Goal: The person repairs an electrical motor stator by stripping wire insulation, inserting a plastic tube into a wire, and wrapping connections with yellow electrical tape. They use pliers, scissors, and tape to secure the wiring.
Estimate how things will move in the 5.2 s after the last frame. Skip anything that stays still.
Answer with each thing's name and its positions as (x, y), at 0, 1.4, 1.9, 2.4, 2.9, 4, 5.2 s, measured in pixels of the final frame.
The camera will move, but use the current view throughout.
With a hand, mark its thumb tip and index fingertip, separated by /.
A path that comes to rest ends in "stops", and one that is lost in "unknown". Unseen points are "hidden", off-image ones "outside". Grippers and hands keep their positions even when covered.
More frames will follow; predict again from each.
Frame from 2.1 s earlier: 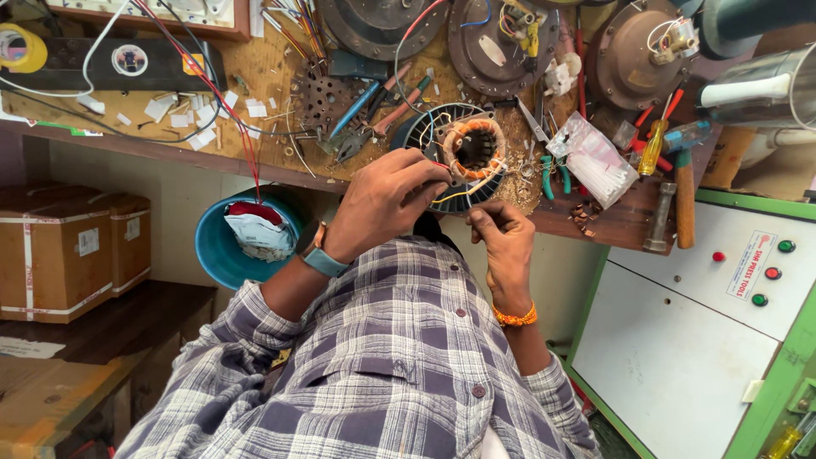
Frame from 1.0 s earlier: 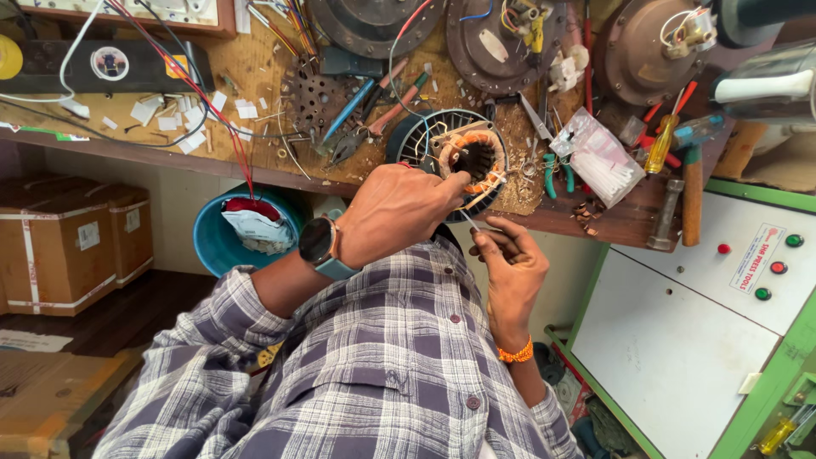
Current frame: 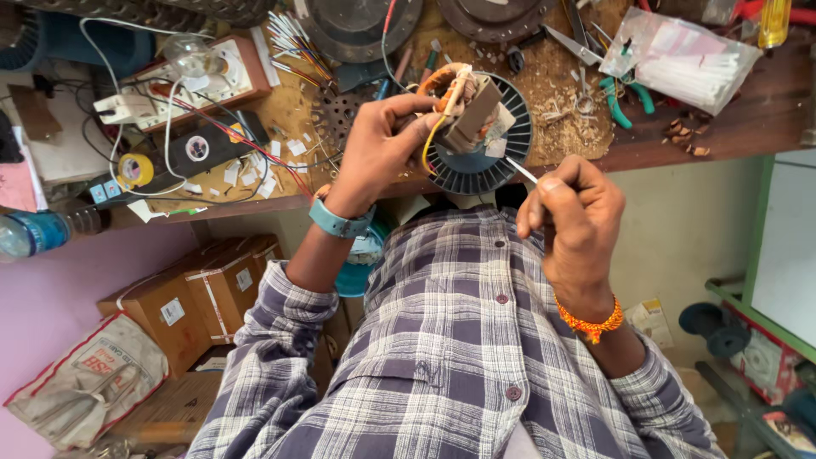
copper-wound motor stator: (464, 108) (474, 127) (483, 124) (457, 123) (410, 127) (400, 95) (397, 98)
white cable tie: (523, 171) (497, 159) (470, 149) (441, 139) (411, 128) hidden hidden
left hand: (433, 118)/(443, 111) (451, 140)/(452, 124) (455, 146)/(452, 131) (447, 138)/(446, 122) (437, 223)/(422, 216) (447, 129)/(437, 134) (431, 130)/(420, 132)
right hand: (548, 180)/(552, 202) (492, 165)/(488, 169) (488, 171)/(484, 167) (515, 152)/(515, 148) (421, 132)/(415, 117) (410, 110)/(401, 113) (406, 113)/(397, 114)

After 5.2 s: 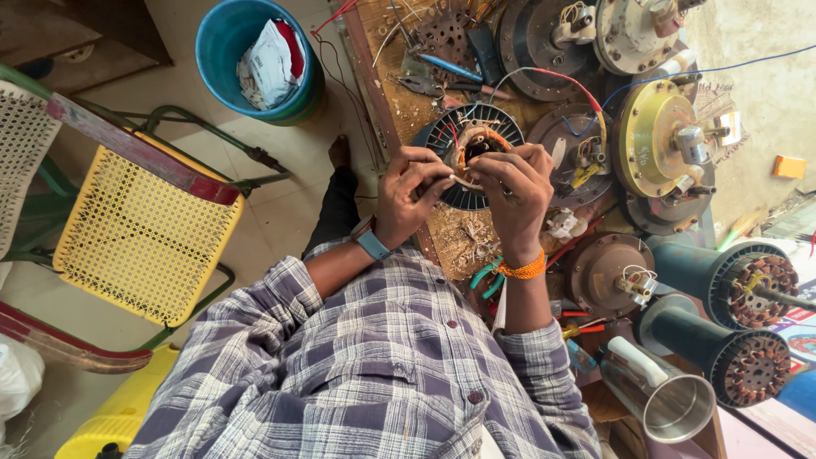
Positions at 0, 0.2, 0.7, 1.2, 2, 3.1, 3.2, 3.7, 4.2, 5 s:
left hand: (453, 181)/(449, 170) (450, 181)/(448, 172) (448, 179)/(448, 171) (452, 180)/(448, 172) (450, 175)/(448, 173) (452, 175)/(449, 170) (438, 173)/(440, 170) (455, 198)/(450, 184) (460, 190)/(454, 177) (460, 189)/(461, 173)
right hand: (475, 167)/(475, 161) (479, 175)/(473, 166) (470, 176)/(463, 167) (466, 179)/(459, 169) (466, 182)/(458, 170) (474, 175)/(470, 162) (477, 175)/(474, 160) (485, 167)/(482, 163) (473, 187)/(469, 182) (479, 179)/(482, 150)

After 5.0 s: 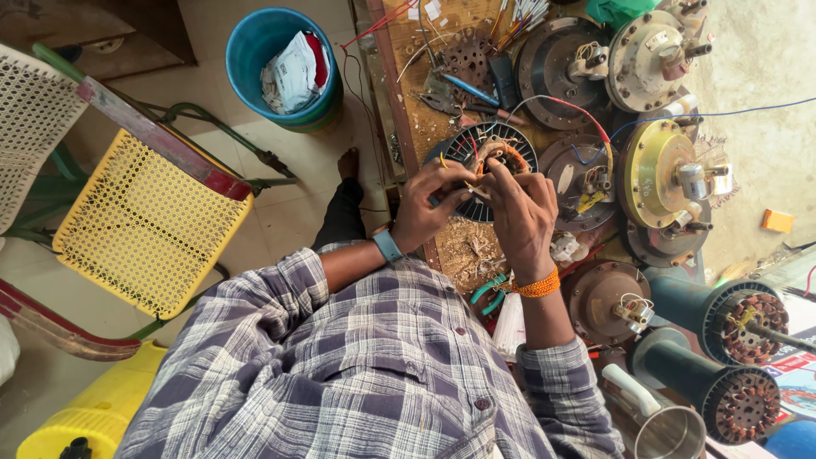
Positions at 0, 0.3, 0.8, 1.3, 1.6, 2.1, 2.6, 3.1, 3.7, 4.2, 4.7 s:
copper-wound motor stator: (500, 163) (498, 162) (501, 163) (502, 164) (501, 164) (505, 167) (504, 169) (491, 178) (478, 182) (481, 175) (489, 167)
left hand: (469, 196)/(471, 180) (469, 192)/(473, 183) (468, 191)/(470, 181) (467, 191)/(469, 181) (467, 190)/(468, 181) (495, 190)/(488, 178) (479, 191)/(491, 175) (467, 206)/(491, 184) (447, 213)/(464, 192) (457, 202)/(477, 179) (460, 192)/(471, 175)
right hand: (489, 186)/(495, 157) (488, 185)/(490, 158) (486, 190)/(484, 168) (488, 190)/(481, 173) (476, 198)/(476, 183) (507, 175)/(511, 172) (497, 180)/(504, 176) (499, 187)/(503, 183) (461, 199)/(471, 202) (475, 188)/(481, 192) (467, 193)/(487, 180)

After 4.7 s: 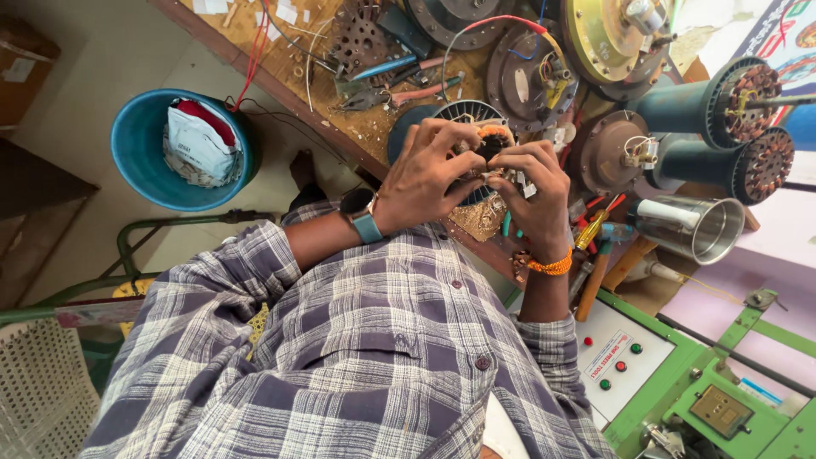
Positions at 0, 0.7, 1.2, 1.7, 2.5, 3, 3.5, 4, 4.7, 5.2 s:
copper-wound motor stator: (491, 147) (487, 155) (496, 161) (498, 161) (522, 187) (543, 193) (525, 191) (521, 187) (535, 197) (537, 196)
steel scissors: hidden hidden (551, 179) (551, 187) (551, 196) (532, 198) (529, 196) (539, 204) (526, 270) (511, 266)
white cable tie: hidden hidden (502, 176) (511, 188) (527, 205) (527, 205) (527, 205) hidden hidden hidden
left hand: (478, 186)/(479, 167) (473, 189)/(465, 184) (486, 191)/(480, 177) (485, 188)/(486, 176) (492, 199)/(496, 180) (515, 205)/(517, 196) (505, 226)/(528, 206) (497, 222)/(508, 207) (519, 209)/(519, 205) (520, 211)/(519, 207)
right hand: (484, 182)/(496, 161) (499, 152)/(507, 166) (571, 182)/(558, 188) (489, 174)/(504, 171) (537, 210)/(527, 209) (544, 207)/(549, 203) (519, 208)/(545, 176) (532, 205)/(539, 209) (514, 284)/(501, 270) (501, 277)/(484, 268)

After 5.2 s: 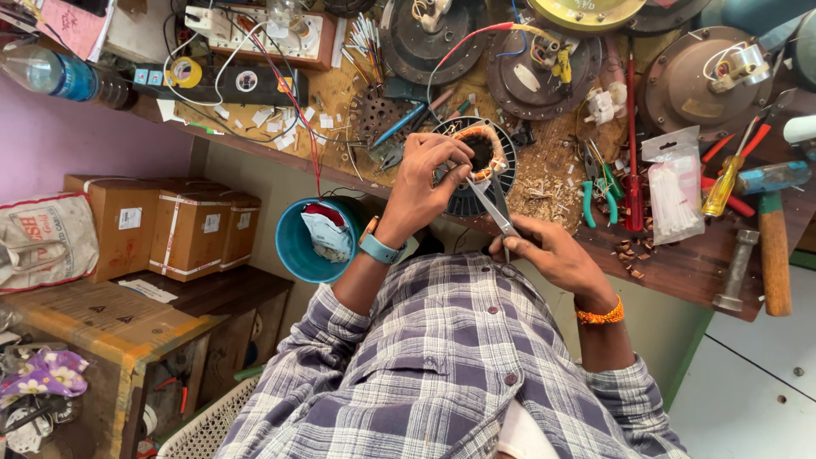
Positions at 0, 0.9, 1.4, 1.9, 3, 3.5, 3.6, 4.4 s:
copper-wound motor stator: (476, 150) (461, 142) (459, 143) (463, 153) (489, 145) (485, 149) stops
steel scissors: (505, 226) (487, 187) (487, 187) (487, 187) (548, 225) (504, 219) (505, 217) (501, 210)
left hand: (468, 171)/(463, 168) (461, 174)/(459, 160) (454, 174)/(448, 165) (456, 188)/(457, 172) (485, 171)/(479, 165) (475, 183)/(467, 179) (473, 183)/(465, 179) (468, 183)/(460, 177)
right hand: (507, 241)/(493, 238) (460, 173)/(467, 154) (451, 141)/(459, 153) (511, 123)/(506, 135) (552, 236)/(542, 224) (513, 232)/(496, 216) (514, 232)/(495, 216) (518, 222)/(500, 205)

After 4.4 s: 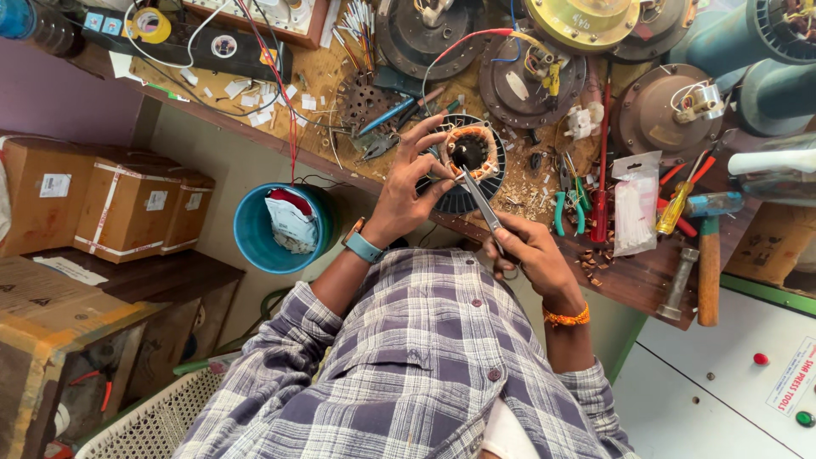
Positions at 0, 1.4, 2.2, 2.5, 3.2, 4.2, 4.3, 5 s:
copper-wound motor stator: (469, 152) (440, 151) (455, 144) (443, 143) stops
steel scissors: (490, 217) (535, 165) stops
left hand: (454, 186)/(447, 179) (390, 135)/(425, 100) (360, 160)/(383, 120) (368, 151)/(388, 120) (400, 196)/(393, 192) (402, 208)/(412, 211) (398, 204)/(407, 209) (396, 225)/(396, 208)
right hand: (498, 230)/(480, 211) (427, 198)/(493, 135) (460, 190)/(468, 111) (465, 183)/(434, 114) (510, 160)/(528, 119) (524, 196)/(517, 189) (524, 198)/(518, 190) (530, 228)/(525, 224)

